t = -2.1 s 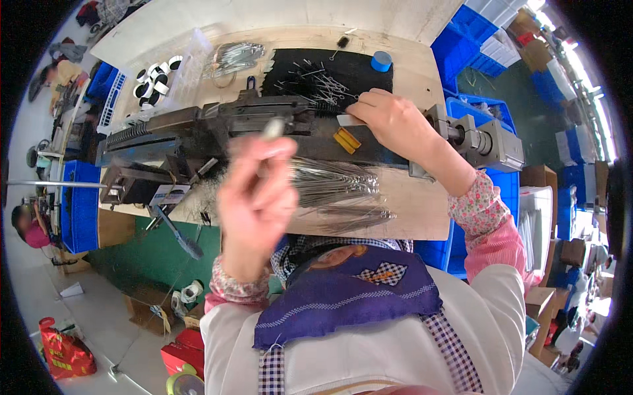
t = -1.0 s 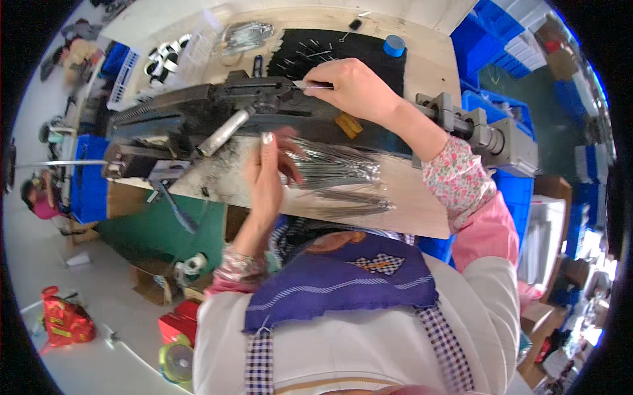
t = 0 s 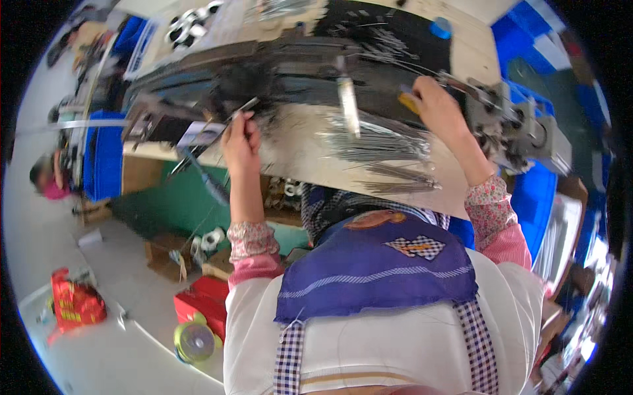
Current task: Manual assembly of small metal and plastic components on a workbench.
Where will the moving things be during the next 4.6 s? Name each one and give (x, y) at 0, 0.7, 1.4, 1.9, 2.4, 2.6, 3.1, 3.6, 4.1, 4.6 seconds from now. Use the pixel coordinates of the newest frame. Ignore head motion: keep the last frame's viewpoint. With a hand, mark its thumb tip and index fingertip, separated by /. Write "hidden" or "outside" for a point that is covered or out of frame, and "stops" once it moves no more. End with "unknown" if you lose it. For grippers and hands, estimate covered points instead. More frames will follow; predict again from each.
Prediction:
yellow bristle holder: (408, 103) (459, 73) (392, 65) (381, 66) (378, 64) (377, 61) (377, 64) (378, 64) (380, 67) (371, 59)
flat gray metal plate: hidden hidden (389, 46) (392, 53) (380, 58) (380, 57) (372, 53) (383, 57) (377, 58) hidden
left hand: (237, 113)/(249, 117) (382, 63)/(391, 76) (372, 51)/(416, 64) (333, 63)/(387, 61) (332, 57)/(380, 57) (332, 53)/(380, 56) (328, 56)/(382, 57) (329, 56)/(382, 59) (331, 52)/(384, 57) (324, 55)/(365, 65)
right hand: (410, 96)/(419, 91) (476, 73)/(472, 59) (394, 55)/(383, 50) (411, 59)/(406, 49) (407, 65)/(397, 57) (404, 63)/(397, 56) (393, 59)/(387, 51) (409, 61)/(401, 54) (404, 62)/(396, 55) (398, 75)/(393, 64)

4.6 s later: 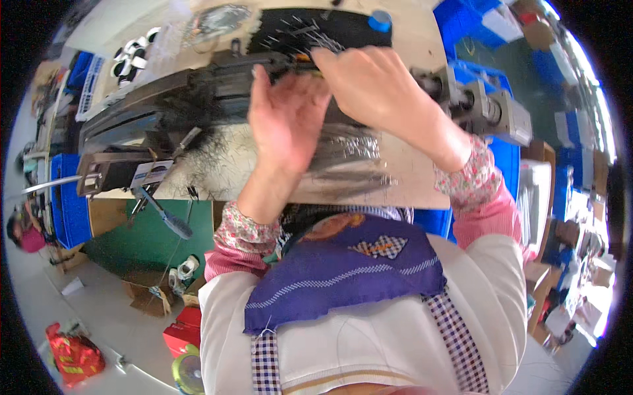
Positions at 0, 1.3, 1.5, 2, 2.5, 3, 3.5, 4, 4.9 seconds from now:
yellow bristle holder: (306, 64) (366, 99) (366, 99) (366, 99) (366, 99) (366, 99) (366, 99) (366, 99) (368, 106)
flat gray metal plate: hidden (478, 141) (475, 133) (395, 81) (352, 76) (343, 63) (332, 50) (299, 63) hidden
silver clamp lever: (292, 123) (292, 123) (292, 123) (292, 123) (275, 89) (224, 113) (227, 109) (232, 103) (286, 119)
blue-handled cutter lever: (178, 227) (151, 236) (152, 208) (177, 228) stops
thin looped wire: (343, 70) (343, 70) (343, 70) (343, 70) (314, 69) (319, 39) hidden hidden hidden
thin looped wire: hidden (421, 160) (422, 150) hidden hidden hidden (315, 54) (325, 58) (341, 65)
left hand: (257, 69)/(301, 71) (158, 231)/(130, 239) (186, 196)/(147, 204) (291, 145)/(302, 146) (284, 110)/(299, 110) (355, 125)/(349, 127) (283, 61)/(289, 58) (215, 76)/(264, 79) (183, 146)/(196, 145)
right hand: (335, 75)/(329, 65) (461, 132)/(451, 133) (456, 125)/(447, 127) (397, 68)/(388, 57) (366, 74)/(353, 67) (343, 50)/(338, 35) (320, 62)/(314, 52) (305, 70)/(301, 60) (378, 97)/(384, 94)

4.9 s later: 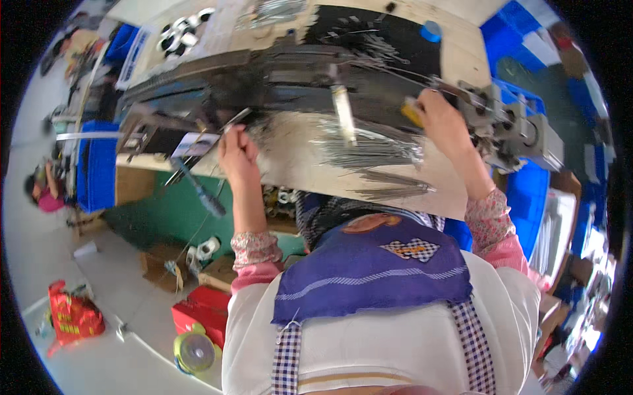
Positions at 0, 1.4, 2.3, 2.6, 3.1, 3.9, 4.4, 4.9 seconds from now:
yellow bristle holder: (412, 114) (378, 70) (371, 72) (368, 71) (366, 70) (370, 67) (392, 87) (408, 104)
flat gray metal plate: hidden (378, 62) (380, 59) (373, 64) (368, 64) (384, 39) hidden hidden
thin looped wire: (391, 71) (362, 68) hidden hidden hidden hidden hidden hidden
left hand: (228, 127)/(241, 127) (376, 74)/(388, 86) (326, 70)/(382, 67) (324, 67)/(375, 65) (324, 61)/(378, 62) (314, 60)/(369, 60) (328, 52)/(369, 60) (368, 135)/(398, 128)
right hand: (422, 107)/(428, 105) (389, 71)/(381, 66) (404, 68)/(391, 51) (394, 65)/(385, 61) (388, 68)/(376, 64) (401, 59)/(399, 44) (388, 89)/(394, 81) (419, 191)/(418, 181)

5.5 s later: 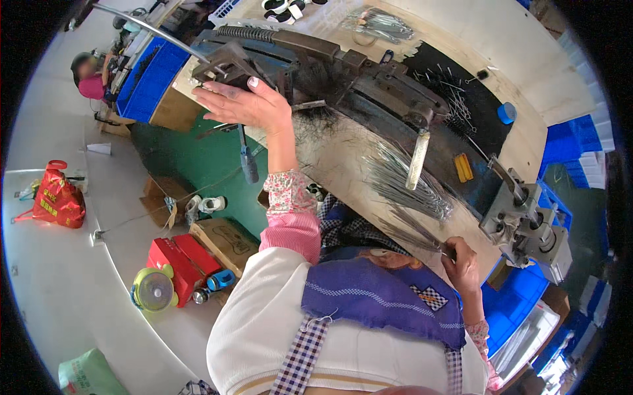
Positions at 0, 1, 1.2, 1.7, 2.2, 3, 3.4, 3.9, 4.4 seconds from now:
flat gray metal plate: (449, 252) hidden hidden (547, 257) (538, 211) (461, 98) (455, 102) (446, 107) (445, 110)
silver clamp lever: (417, 160) (417, 160) (417, 160) (417, 160) (417, 160) (417, 160) (417, 160) (417, 160) (416, 137)
blue-handled cutter lever: (248, 166) (238, 134) (212, 155) (240, 158) (255, 165) stops
thin looped wire: hidden (511, 189) (511, 188) (497, 229) hidden hidden (489, 143) hidden hidden
left hand: (254, 78)/(201, 87) (278, 131)/(230, 124) (210, 155)/(180, 145) (249, 154)/(218, 141) (399, 187)/(403, 191) (400, 186)/(401, 194) (475, 157)/(466, 153) (382, 119)/(402, 155) (432, 148)/(428, 151)
right hand: (443, 258)/(449, 245) (509, 237)/(515, 236) (519, 234)/(523, 233) (540, 237)/(544, 235) (521, 185)/(520, 173) (473, 117)/(474, 107) (488, 162)/(494, 148) (440, 110)/(444, 102) (441, 116)/(438, 112)

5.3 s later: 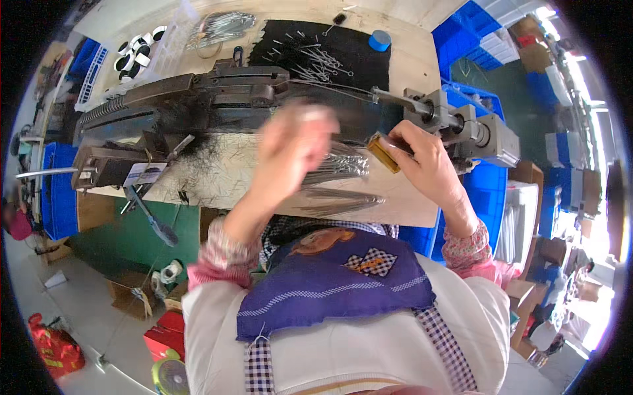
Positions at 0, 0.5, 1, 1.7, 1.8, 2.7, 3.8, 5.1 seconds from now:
yellow bristle holder: (384, 153) (347, 61) (330, 89) (308, 84) (311, 84) (312, 78) (338, 109) (351, 125)
flat gray metal plate: (398, 145) (337, 48) (327, 71) (336, 45) (329, 61) (316, 72) (377, 203) (383, 97)
silver clamp lever: (240, 123) (216, 128) stops
thin looped wire: (334, 87) (334, 83) (303, 82) (344, 86) stops
left hand: (316, 111)/(323, 129) (313, 82)/(324, 94) (311, 84)/(322, 99) (263, 74)/(327, 73) (262, 76)/(327, 75) (266, 74)/(320, 72) (325, 101)/(336, 103) (266, 158)/(276, 157)
right hand: (390, 143)/(399, 139) (363, 60)/(353, 47) (331, 83)/(325, 83) (345, 65)/(333, 50) (357, 75)/(335, 52) (337, 77)/(324, 70) (381, 202)/(380, 196) (394, 100)/(383, 88)

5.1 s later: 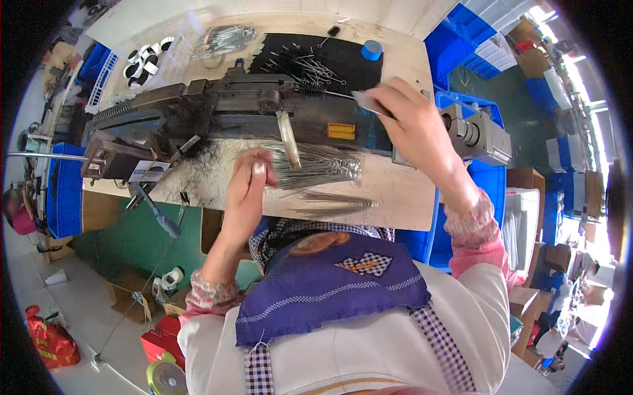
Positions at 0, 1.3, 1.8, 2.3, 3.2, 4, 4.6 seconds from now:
flat gray metal plate: (369, 102) (327, 104) stops
bunch of black wire brushes: (305, 65) (305, 65) (305, 65) (279, 81) (470, 53) (446, 159) hidden
left hand: (260, 162)/(270, 162) (277, 182)/(288, 187) (268, 170)/(279, 181) (257, 166)/(275, 168) (264, 169)/(280, 170) (339, 166)/(344, 173) (301, 150)/(302, 156)
right hand: (379, 104)/(367, 93) (327, 34)/(348, 46) (295, 69)/(298, 51) (290, 103)/(271, 62) (452, 12)/(453, 14) (440, 163)/(460, 160) (458, 238)/(452, 223)

